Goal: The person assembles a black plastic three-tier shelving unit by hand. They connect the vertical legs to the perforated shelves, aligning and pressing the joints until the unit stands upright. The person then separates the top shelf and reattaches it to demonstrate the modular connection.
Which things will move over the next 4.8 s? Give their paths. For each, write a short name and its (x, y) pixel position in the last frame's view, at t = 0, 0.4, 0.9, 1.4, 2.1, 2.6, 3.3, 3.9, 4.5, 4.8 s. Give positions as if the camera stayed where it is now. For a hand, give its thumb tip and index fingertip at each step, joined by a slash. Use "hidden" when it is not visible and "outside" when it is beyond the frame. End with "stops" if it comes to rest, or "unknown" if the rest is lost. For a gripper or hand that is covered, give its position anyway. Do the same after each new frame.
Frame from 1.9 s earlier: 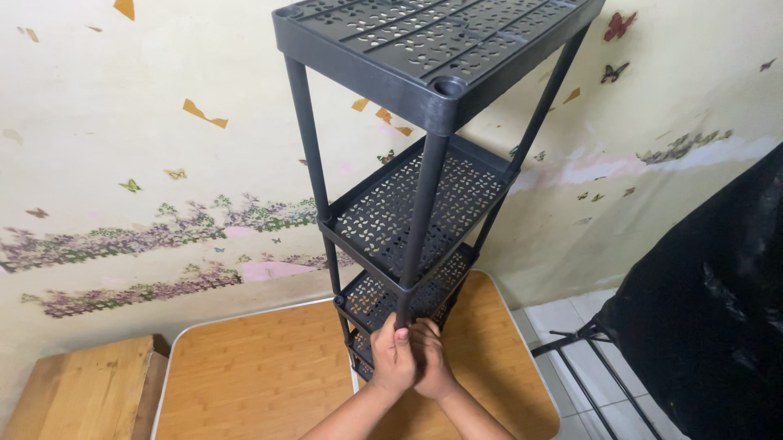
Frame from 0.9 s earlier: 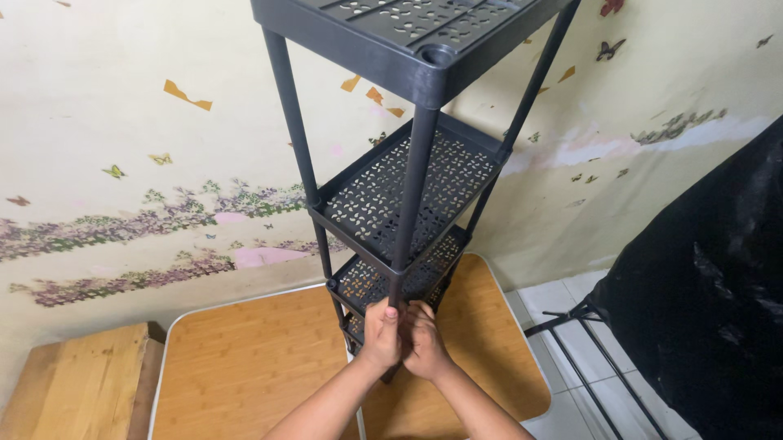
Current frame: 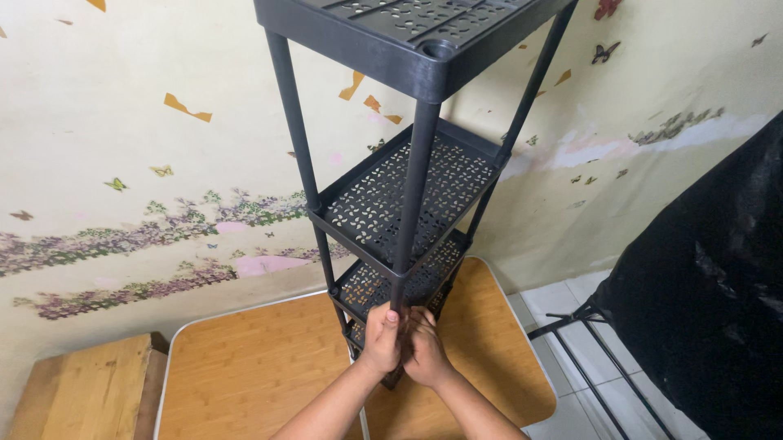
black two-shelf rack section with legs: (414, 171) (415, 172) (414, 173) (414, 171) (408, 167) (423, 173) (430, 176) (426, 175) stops
black three-shelf rack section: (391, 293) (392, 294) (390, 294) (405, 307) (402, 303) (412, 311) (410, 309) stops
left hand: (391, 314)/(402, 327) (391, 313)/(402, 327) (388, 315)/(398, 330) (406, 319)/(398, 330) (402, 317)/(397, 319) (376, 311)/(373, 306) (333, 286)/(347, 296) (327, 256)/(339, 262) (327, 251)/(334, 247) (325, 265)/(300, 247)
right hand: (396, 339)/(392, 330) (397, 340)/(394, 327) (397, 346)/(393, 326) (477, 249)/(498, 227) (499, 188)/(493, 172) (526, 211)/(509, 207) (527, 247)/(512, 247) (508, 274)/(496, 269) (494, 284)/(485, 276) (482, 297)/(471, 296)

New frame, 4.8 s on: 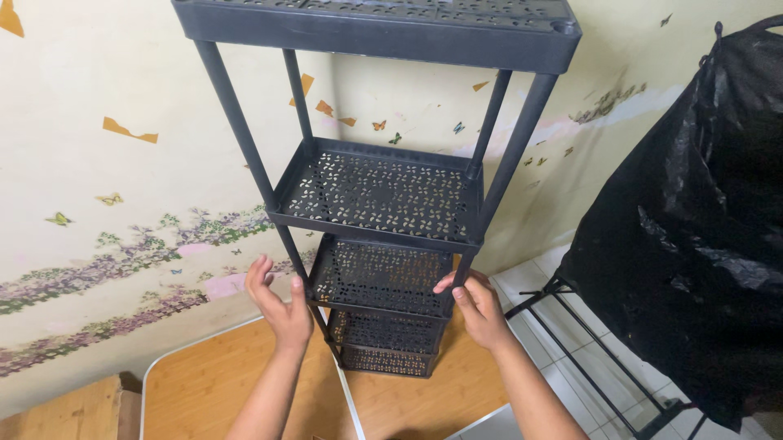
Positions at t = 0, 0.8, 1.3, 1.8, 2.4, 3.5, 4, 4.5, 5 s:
left hand: (296, 278)/(268, 263) (357, 311)/(361, 306) (346, 304)/(350, 296) (380, 314)/(381, 301) (412, 336)/(417, 330) (414, 328)/(423, 330) (414, 327)/(424, 321) (410, 326)/(422, 326) (391, 330)/(421, 319)
right hand: (454, 285)/(444, 287) (433, 314)/(428, 320) (412, 339)/(406, 332) (407, 340)/(404, 332) (412, 349)/(407, 330) (414, 352)/(410, 345) (411, 356)/(407, 349) (407, 358)/(406, 348) (408, 355)/(404, 335)

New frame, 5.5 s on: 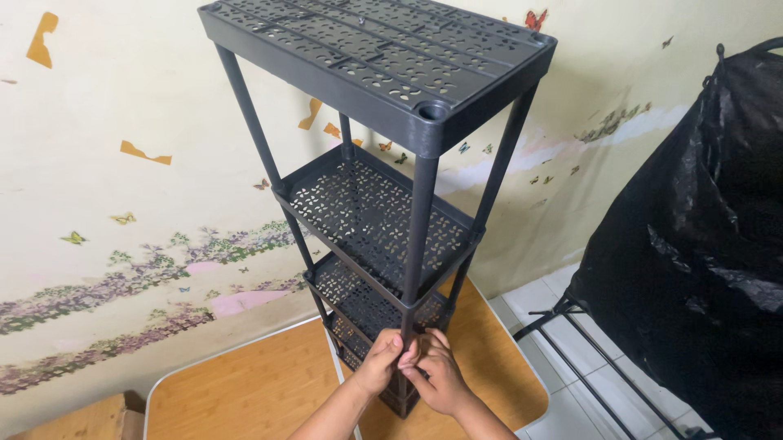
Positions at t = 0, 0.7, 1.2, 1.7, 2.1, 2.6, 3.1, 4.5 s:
black two-shelf rack section with legs: (382, 196) (382, 194) (381, 194) (381, 194) (381, 193) (378, 194) (384, 187) (406, 188)
black three-shelf rack section: (373, 318) (371, 317) (371, 314) (370, 315) (369, 315) (368, 316) (370, 311) (394, 337)
left hand: (397, 334)/(405, 363) (400, 343)/(408, 362) (396, 342)/(408, 362) (394, 342)/(405, 362) (394, 340)/(405, 362) (391, 339)/(404, 360) (415, 343)/(411, 348) (366, 326)/(369, 314)
right hand: (405, 371)/(404, 366) (407, 369)/(405, 364) (405, 369)/(404, 365) (404, 370)/(404, 366) (407, 368)/(409, 368) (406, 367)/(405, 362) (450, 304)/(476, 278) (441, 327)/(438, 315)

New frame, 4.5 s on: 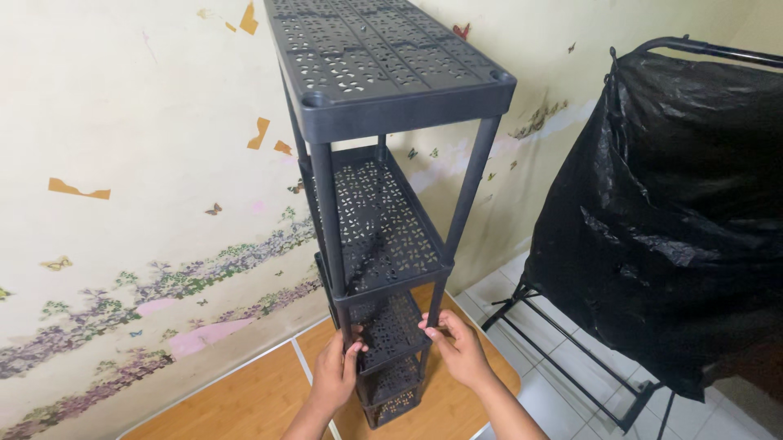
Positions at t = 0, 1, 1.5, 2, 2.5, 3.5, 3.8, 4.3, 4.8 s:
black two-shelf rack section with legs: (377, 202) (361, 205) (350, 209) (359, 212) (345, 211) (356, 220) (353, 222) (349, 223) (346, 204)
black three-shelf rack section: (385, 348) (379, 345) (371, 339) (369, 344) (360, 342) (367, 349) (367, 349) (366, 349) (363, 344)
left hand: (356, 343)/(358, 330) (341, 332)/(338, 318) (380, 371)/(370, 345) (413, 344)/(425, 334) (411, 339)/(413, 335) (414, 349)/(415, 345) (416, 348)/(415, 343) (409, 350)/(419, 341) (408, 334)/(410, 335)
right hand: (429, 330)/(425, 320) (414, 353)/(407, 343) (407, 355)/(401, 346) (412, 355)/(403, 339) (401, 353)/(393, 336) (411, 358)/(404, 333) (408, 358)/(401, 335) (410, 364)/(400, 348) (386, 368)/(388, 347)

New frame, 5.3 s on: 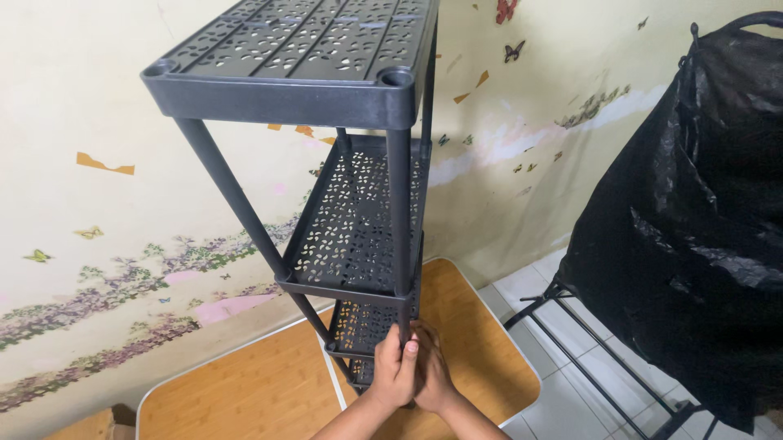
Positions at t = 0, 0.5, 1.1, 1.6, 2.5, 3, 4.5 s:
black two-shelf rack section with legs: (355, 196) (338, 195) (348, 197) (324, 187) (186, 246) (110, 287) (211, 371)
black three-shelf rack section: (369, 336) (385, 329) stops
left hand: (413, 342)/(414, 337) (393, 339)/(396, 338) (366, 345)/(371, 342) (286, 316)/(246, 281) (148, 370)/(117, 341) (122, 400)/(110, 385) outside
right hand: (401, 356)/(399, 332) (426, 319)/(420, 305) (451, 162)/(433, 148) (443, 165)/(438, 160) (319, 235)/(321, 219) (303, 288)/(300, 265) (307, 409)/(329, 365)

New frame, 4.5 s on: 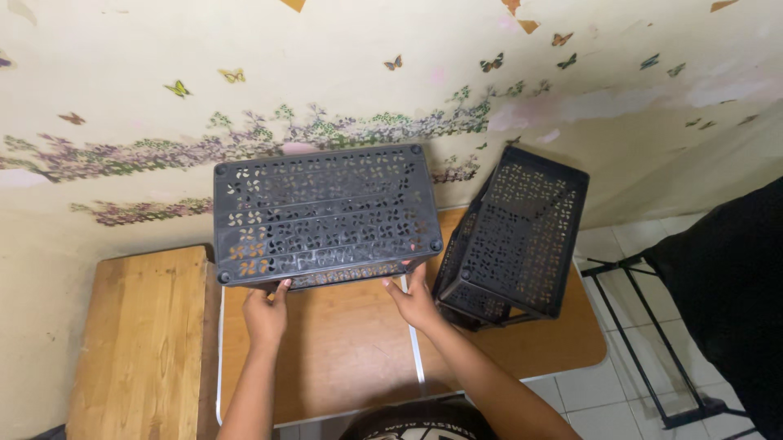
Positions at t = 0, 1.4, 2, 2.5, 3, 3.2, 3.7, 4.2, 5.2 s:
black two-shelf rack section with legs: (328, 220) (345, 244) (338, 231) stops
black three-shelf rack section: (511, 238) (511, 238) (511, 238) (511, 238) (521, 255) (526, 259) (545, 270) (537, 264) (535, 278)
left hand: (286, 282)/(279, 281) (307, 296)/(301, 292) (343, 317)/(301, 307) (422, 342)/(404, 302) (436, 309)/(432, 298) (432, 302)/(430, 297) (435, 280)/(439, 270) (437, 273)/(441, 257) (435, 331)/(430, 274)
right hand: (385, 281)/(414, 248) (391, 301)/(426, 279) (409, 341)/(425, 309) (483, 342)/(512, 328) (487, 332)/(494, 339) (486, 336)/(489, 334) (474, 346)/(475, 333) (515, 332)/(521, 321) (578, 307)/(572, 292)

